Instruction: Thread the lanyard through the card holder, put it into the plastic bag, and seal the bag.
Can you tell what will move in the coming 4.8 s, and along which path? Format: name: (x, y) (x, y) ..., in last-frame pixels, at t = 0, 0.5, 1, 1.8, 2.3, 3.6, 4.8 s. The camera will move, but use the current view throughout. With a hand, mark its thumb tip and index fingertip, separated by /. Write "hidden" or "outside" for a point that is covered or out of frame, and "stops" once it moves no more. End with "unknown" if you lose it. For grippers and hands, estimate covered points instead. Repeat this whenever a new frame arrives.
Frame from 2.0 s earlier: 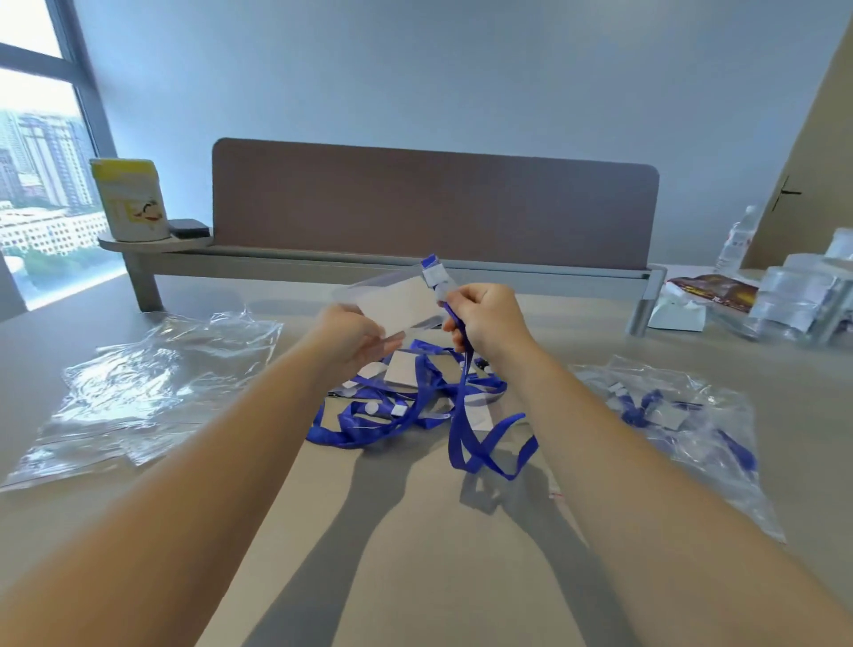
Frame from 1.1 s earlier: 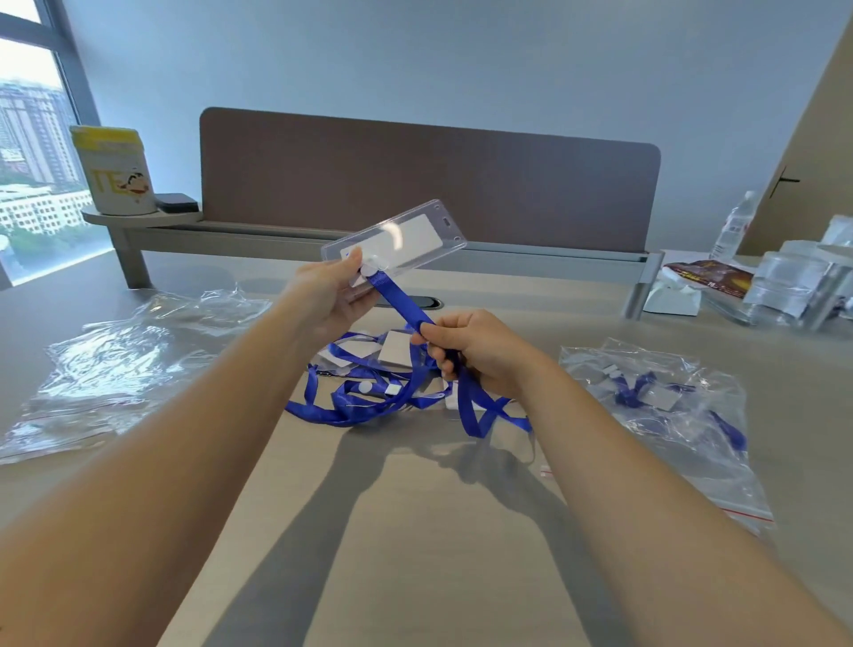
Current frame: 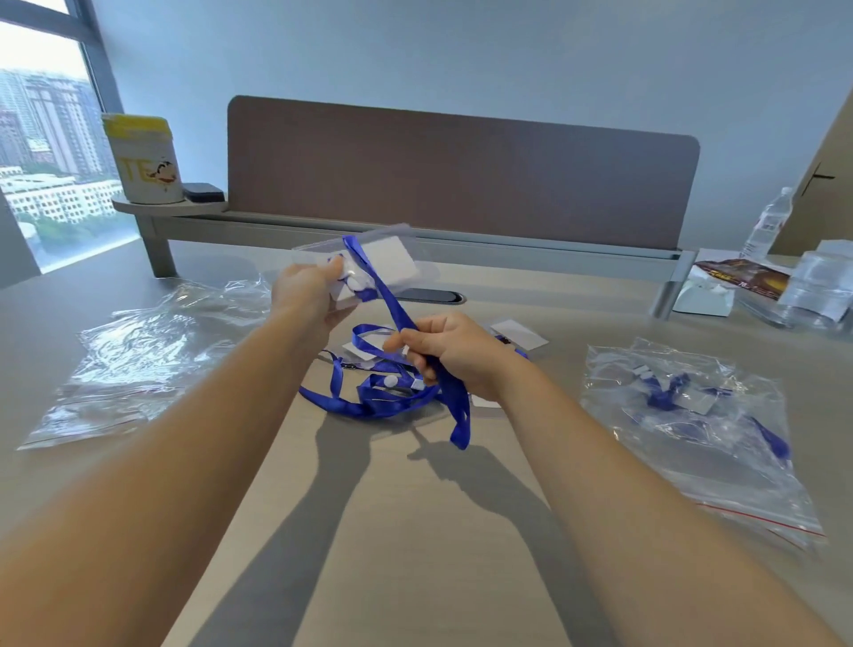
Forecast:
clear card holder with white card: (367, 264) (388, 365) (378, 334) (187, 312) (188, 325) (181, 308) (96, 428)
blue lanyard with white clip: (416, 340) (381, 341) (379, 325) (191, 316) (188, 329) (181, 311) (107, 426)
clear zip bag with red seal: (167, 350) (167, 350) (167, 350) (167, 350) (177, 357) (123, 330) (57, 369)
left hand: (342, 259)/(335, 265) (361, 319)/(350, 323) (367, 304)/(345, 311) (134, 282)/(158, 322) (127, 394)/(130, 375) (104, 257)/(105, 259) (35, 249)/(53, 248)
right hand: (396, 335)/(389, 352) (424, 342)/(434, 367) (389, 297)/(384, 299) (217, 348)/(212, 336) (216, 316)/(203, 310) (193, 253)/(194, 269) (33, 265)/(58, 272)

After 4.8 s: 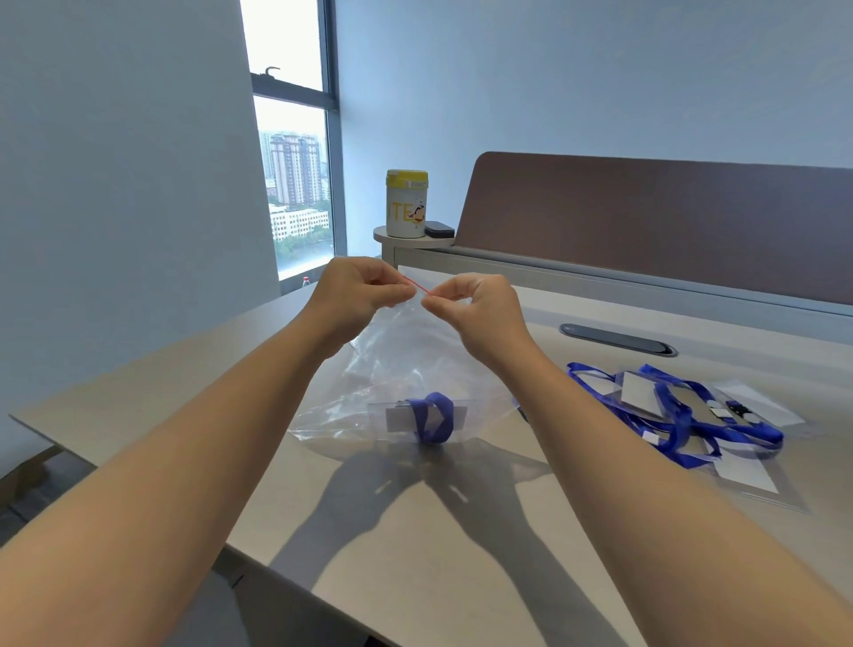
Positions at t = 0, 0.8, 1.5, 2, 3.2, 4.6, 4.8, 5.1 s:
clear card holder with white card: (425, 418) (395, 418) (387, 446) (377, 470) (795, 418) outside outside outside
blue lanyard with white clip: (432, 418) (399, 418) (394, 470) (383, 478) outside outside outside outside
clear zip bag with red seal: (407, 367) (385, 364) (389, 409) (382, 488) (816, 422) outside outside outside
clear card holder with white card: (744, 470) (744, 470) (744, 470) (744, 470) hidden (794, 493) (829, 488) (796, 407)
left hand: (410, 278)/(413, 277) (349, 260)/(349, 263) (316, 327)/(320, 346) (333, 474)/(300, 453) (662, 408)/(633, 381) (787, 521)/(761, 491) (801, 500)/(794, 479) (760, 388)/(752, 397)
right hand: (418, 291)/(420, 296) (438, 315)/(440, 322) (508, 390)/(494, 392) (471, 464)/(467, 470) outside outside outside outside

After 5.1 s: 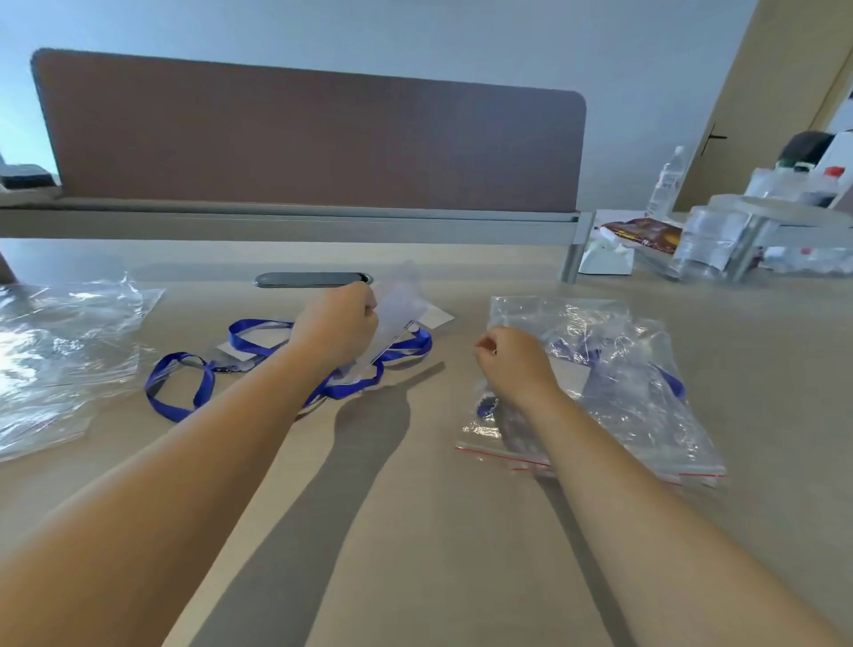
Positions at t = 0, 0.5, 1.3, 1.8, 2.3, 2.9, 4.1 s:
clear card holder with white card: (389, 310) (358, 277) (343, 293) (307, 282) (210, 215) (66, 189) (148, 298)
blue lanyard with black clip: (400, 350) (393, 348) (419, 325) (395, 365) (345, 335) (289, 238) (280, 293)
left hand: (363, 300)/(368, 309) (339, 270)/(342, 272) (315, 282)/(334, 278) (286, 276)/(298, 281) (188, 225)/(192, 233) (64, 187)/(61, 199) (172, 253)/(145, 269)
right hand: (481, 341)/(475, 345) (418, 318)/(432, 326) (442, 217)/(425, 230) (350, 285)/(333, 312) (305, 293)/(298, 321) (289, 216)/(271, 229) (204, 238)/(205, 258)

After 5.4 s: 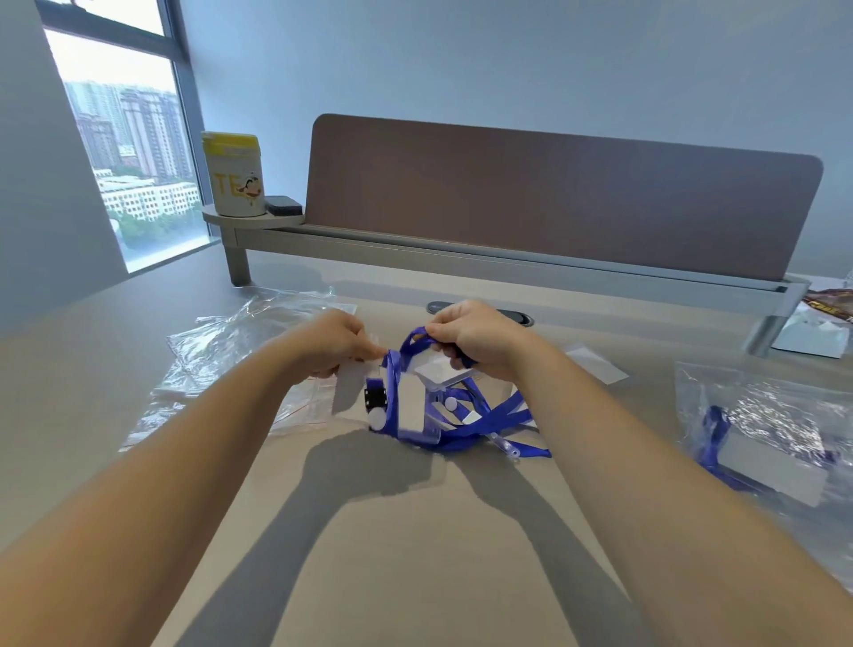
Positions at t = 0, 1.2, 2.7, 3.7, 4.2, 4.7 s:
clear card holder with white card: (389, 398) (287, 326) (296, 287) (207, 431) (199, 466) (192, 484)
blue lanyard with black clip: (407, 374) (293, 337) (307, 302) (217, 424) (203, 459) (196, 475)
clear zip bag with red seal: (247, 354) (247, 354) (229, 342) (186, 347) (162, 395) (162, 422)
left hand: (389, 351)/(368, 356) (216, 315)/(233, 349) (225, 314)/(239, 286) (167, 233)/(157, 236) (129, 272)/(144, 272) (129, 298)/(144, 299)
right hand: (424, 328)/(415, 347) (320, 339)/(305, 329) (326, 268)/(310, 249) (220, 258)/(239, 270) (149, 296)/(174, 290) (122, 307)/(140, 313)

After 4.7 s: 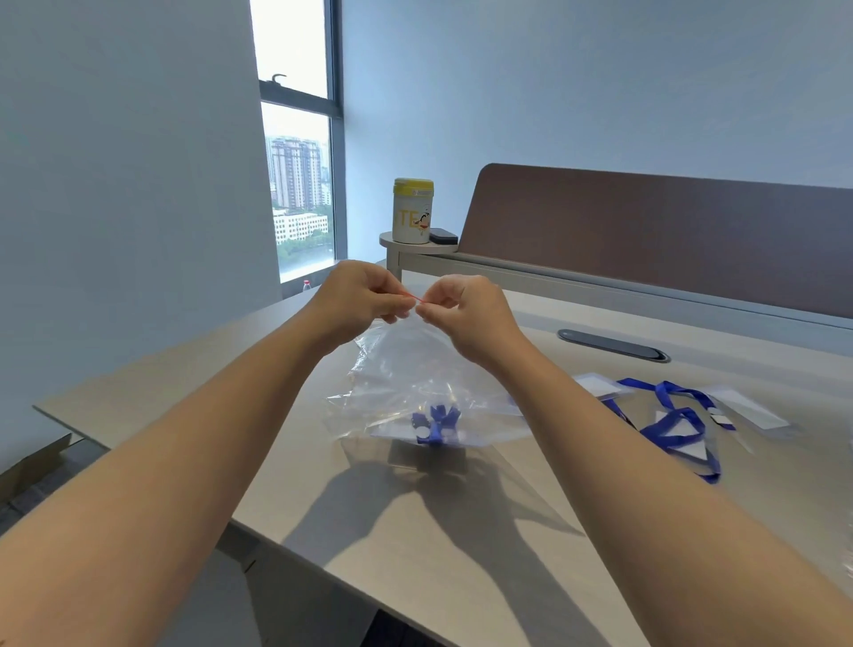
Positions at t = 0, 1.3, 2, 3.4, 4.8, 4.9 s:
clear card holder with white card: (433, 430) (415, 445) (422, 446) outside outside outside
blue lanyard with black clip: (436, 424) (429, 437) (441, 434) outside outside outside
clear zip bag with red seal: (424, 380) (423, 399) (450, 515) outside outside outside
blue lanyard with metal clip: (673, 430) (673, 430) (673, 430) (673, 430) (744, 415) (743, 416)
left hand: (409, 295)/(410, 297) (366, 339)/(367, 349) (374, 441)/(359, 434) (661, 439)/(640, 434) (607, 374)/(589, 372) (601, 386)/(582, 371)
right hand: (412, 299)/(413, 305) (542, 381)/(527, 383) (500, 450)/(503, 451) outside (767, 406)/(760, 398) (771, 406)/(761, 398)

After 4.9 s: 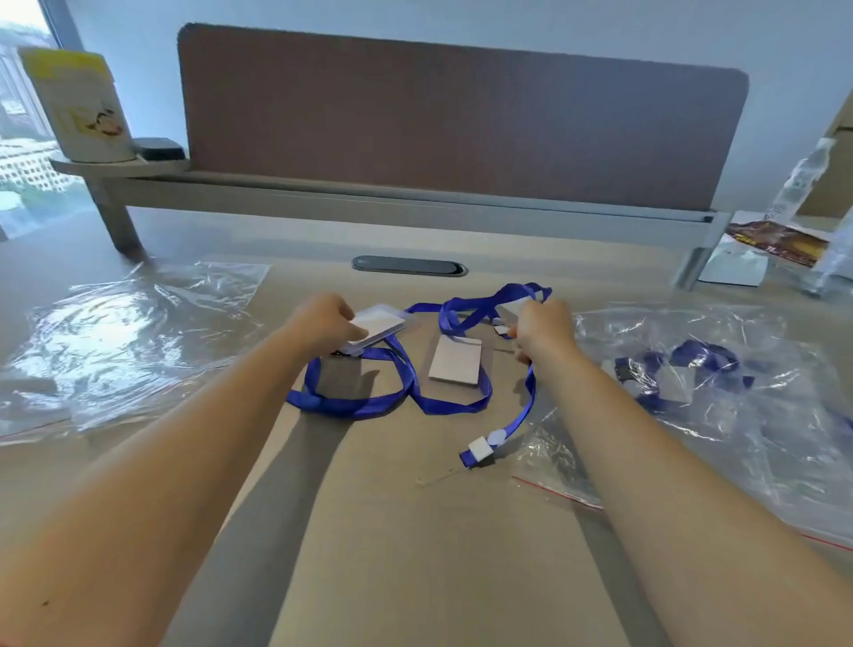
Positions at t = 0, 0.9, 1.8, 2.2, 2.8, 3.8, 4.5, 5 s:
clear card holder with white card: (373, 326) (395, 318) (391, 334) (396, 329) (350, 270) (293, 301) (283, 423) (276, 329)
blue lanyard with metal clip: (513, 327) (517, 365) (457, 361) (451, 368) (409, 355) (330, 324) (317, 393) (283, 318)
left hand: (365, 328)/(350, 313) (347, 313)/(360, 316) (362, 328)/(365, 339) (373, 335)/(364, 338) (305, 283)/(314, 289) (242, 285)/(237, 306) (275, 397)/(248, 393) (241, 312)/(219, 326)
right hand: (529, 313)/(522, 306) (488, 455)/(468, 428) (429, 355)/(410, 349) (410, 351)/(416, 360) (406, 367)/(394, 392) (316, 329)/(307, 339) (325, 364)/(337, 382) (285, 322)/(272, 314)

